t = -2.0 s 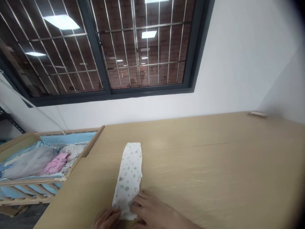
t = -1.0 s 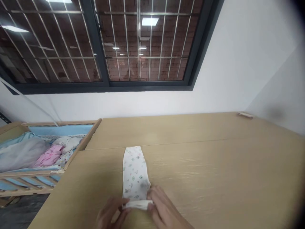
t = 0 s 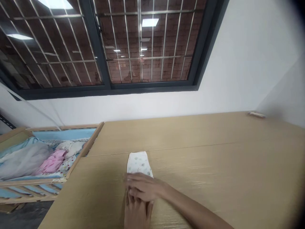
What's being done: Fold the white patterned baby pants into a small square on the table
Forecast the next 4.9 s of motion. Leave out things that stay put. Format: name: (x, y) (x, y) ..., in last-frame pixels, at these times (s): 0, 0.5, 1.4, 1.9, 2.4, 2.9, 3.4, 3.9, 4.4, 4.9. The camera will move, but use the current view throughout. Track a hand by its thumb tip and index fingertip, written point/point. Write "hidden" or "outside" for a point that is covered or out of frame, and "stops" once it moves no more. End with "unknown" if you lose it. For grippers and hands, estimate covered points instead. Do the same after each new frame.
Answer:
white patterned baby pants: (139, 169) (140, 171) (144, 174) (146, 171) (146, 165) (146, 166) (147, 163) (148, 166) (147, 163) (148, 166)
left hand: (148, 201)/(144, 189) (148, 202)/(144, 184) (134, 192)/(139, 189) (138, 176)/(137, 178) (142, 164)/(138, 156) (147, 176)/(143, 161) (141, 168)/(142, 159) (143, 171)/(139, 165) (159, 187)/(152, 178) (159, 187)/(153, 171)
right hand: (131, 190)/(123, 180) (131, 169)/(126, 160) (156, 200)/(149, 185) (156, 175)/(152, 171) (151, 163)/(151, 152) (152, 171)/(148, 159) (157, 169)/(150, 159) (148, 156)/(149, 148) (142, 178)/(133, 170) (145, 158)/(140, 149)

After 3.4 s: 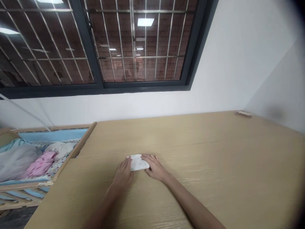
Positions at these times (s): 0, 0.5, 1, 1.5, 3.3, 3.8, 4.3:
white patterned baby pants: (138, 162) (139, 165) (138, 161) (138, 164) hidden hidden (114, 208)
left hand: (132, 167)/(133, 158) (134, 170)/(130, 164) (149, 185)/(142, 177) (149, 185)/(143, 170) unknown
right hand: (148, 167)/(141, 158) (139, 154)/(140, 147) (131, 176)/(123, 169) (136, 156)/(132, 148) unknown

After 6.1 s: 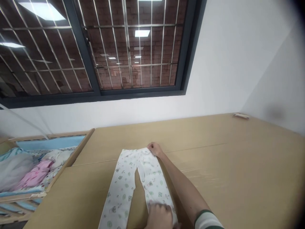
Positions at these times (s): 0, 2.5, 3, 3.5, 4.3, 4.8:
white patterned baby pants: (137, 184) (126, 191) (125, 197) (122, 207) (127, 176) (128, 177)
right hand: (148, 147)/(149, 148) (123, 156)/(120, 148) unknown

